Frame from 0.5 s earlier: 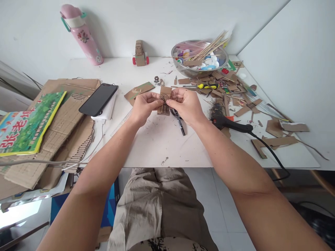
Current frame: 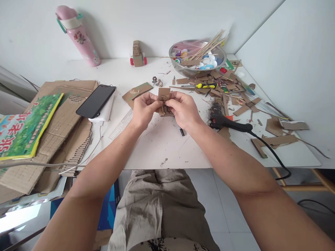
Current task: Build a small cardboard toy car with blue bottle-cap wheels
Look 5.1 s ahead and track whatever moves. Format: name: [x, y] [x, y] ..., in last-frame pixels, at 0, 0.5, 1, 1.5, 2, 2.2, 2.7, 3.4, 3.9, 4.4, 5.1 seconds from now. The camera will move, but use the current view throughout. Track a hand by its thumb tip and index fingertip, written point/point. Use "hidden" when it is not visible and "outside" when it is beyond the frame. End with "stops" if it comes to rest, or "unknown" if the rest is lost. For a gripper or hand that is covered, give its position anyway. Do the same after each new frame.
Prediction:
small folded cardboard car body: [165, 102] [166, 103] [167, 108] [167, 106] [167, 109] [165, 111] [161, 107] [162, 102] [162, 102] [161, 102] [161, 99]
left hand: [162, 101]/[154, 103] [163, 101]/[154, 102] [165, 89]/[163, 101] [166, 89]/[163, 101] [165, 89]/[164, 101] [167, 99]/[161, 102] [168, 100]/[160, 97] [170, 104]/[163, 110] [169, 106]/[164, 110] [165, 106]/[158, 109] [160, 103]/[157, 93]
right hand: [160, 103]/[164, 100] [161, 101]/[168, 99] [163, 99]/[167, 100] [163, 97]/[167, 96] [161, 98]/[163, 100] [162, 98]/[161, 99] [158, 100]/[163, 99] [154, 98]/[164, 102] [157, 96]/[164, 103] [159, 100]/[158, 98] [159, 108]/[159, 100]

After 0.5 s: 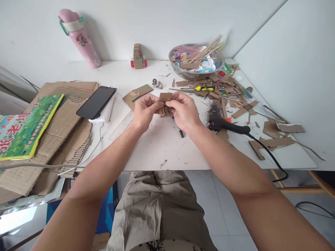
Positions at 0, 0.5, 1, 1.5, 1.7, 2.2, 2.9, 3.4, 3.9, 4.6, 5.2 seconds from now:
small folded cardboard car body: [166, 105] [167, 110] [167, 108] [167, 111] [165, 113] [161, 109] [163, 104] [162, 104] [161, 104] [161, 101] [156, 109]
left hand: [163, 103]/[154, 104] [165, 91]/[163, 103] [166, 91]/[163, 103] [165, 91]/[164, 103] [167, 101]/[161, 103] [168, 102]/[160, 99] [170, 106]/[163, 111] [169, 108]/[164, 112] [165, 108]/[158, 111] [160, 105]/[157, 95] [150, 115]/[151, 106]
right hand: [161, 103]/[168, 101] [163, 101]/[167, 102] [163, 99]/[167, 98] [161, 100]/[163, 102] [163, 100]/[161, 101] [158, 102]/[163, 101] [154, 100]/[164, 104] [157, 98]/[164, 105] [159, 102]/[159, 100] [158, 110]/[159, 102] [155, 112]/[158, 107]

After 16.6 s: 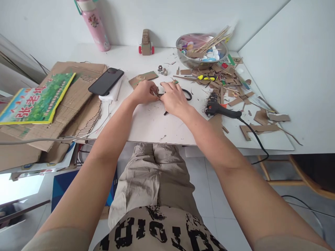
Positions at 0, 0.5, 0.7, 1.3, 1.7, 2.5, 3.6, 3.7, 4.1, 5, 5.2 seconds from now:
small folded cardboard car body: [158, 95] [158, 96] [158, 95] [158, 96] [160, 95] [161, 95] [165, 88] stops
left hand: [154, 100]/[153, 96] [155, 100]/[153, 96] [155, 100]/[154, 96] [153, 100]/[154, 95] [155, 100]/[153, 95] [157, 101]/[154, 95] [171, 93]/[159, 89] [173, 88]/[158, 88] [170, 88]/[157, 90] [170, 87]/[159, 89] [167, 95]/[160, 90]
right hand: [161, 98]/[156, 102] [160, 100]/[155, 101] [160, 100]/[154, 100] [159, 100]/[156, 100] [158, 98]/[154, 93] [159, 99]/[157, 90] [163, 95]/[162, 85] [163, 94]/[162, 84] [162, 94]/[163, 84] [162, 94]/[161, 83] [161, 98]/[160, 88]

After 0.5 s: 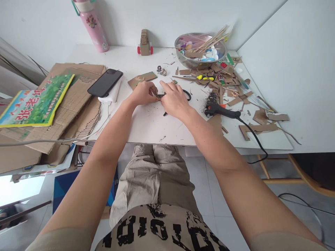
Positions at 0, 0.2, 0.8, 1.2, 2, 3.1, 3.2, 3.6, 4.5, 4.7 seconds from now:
small folded cardboard car body: [158, 96] [158, 95] [158, 96] [159, 95] [160, 95] [164, 88] stops
left hand: [155, 100]/[153, 96] [154, 100]/[153, 96] [152, 100]/[153, 95] [154, 100]/[152, 96] [157, 101]/[153, 95] [170, 93]/[158, 89] [172, 89]/[157, 88] [170, 88]/[157, 90] [169, 88]/[158, 89] [166, 95]/[160, 90]
right hand: [160, 100]/[155, 101] [160, 100]/[154, 100] [158, 100]/[155, 100] [157, 98]/[153, 93] [158, 99]/[157, 90] [163, 95]/[161, 84] [162, 94]/[161, 84] [161, 94]/[162, 84] [161, 94]/[160, 83] [160, 98]/[160, 88]

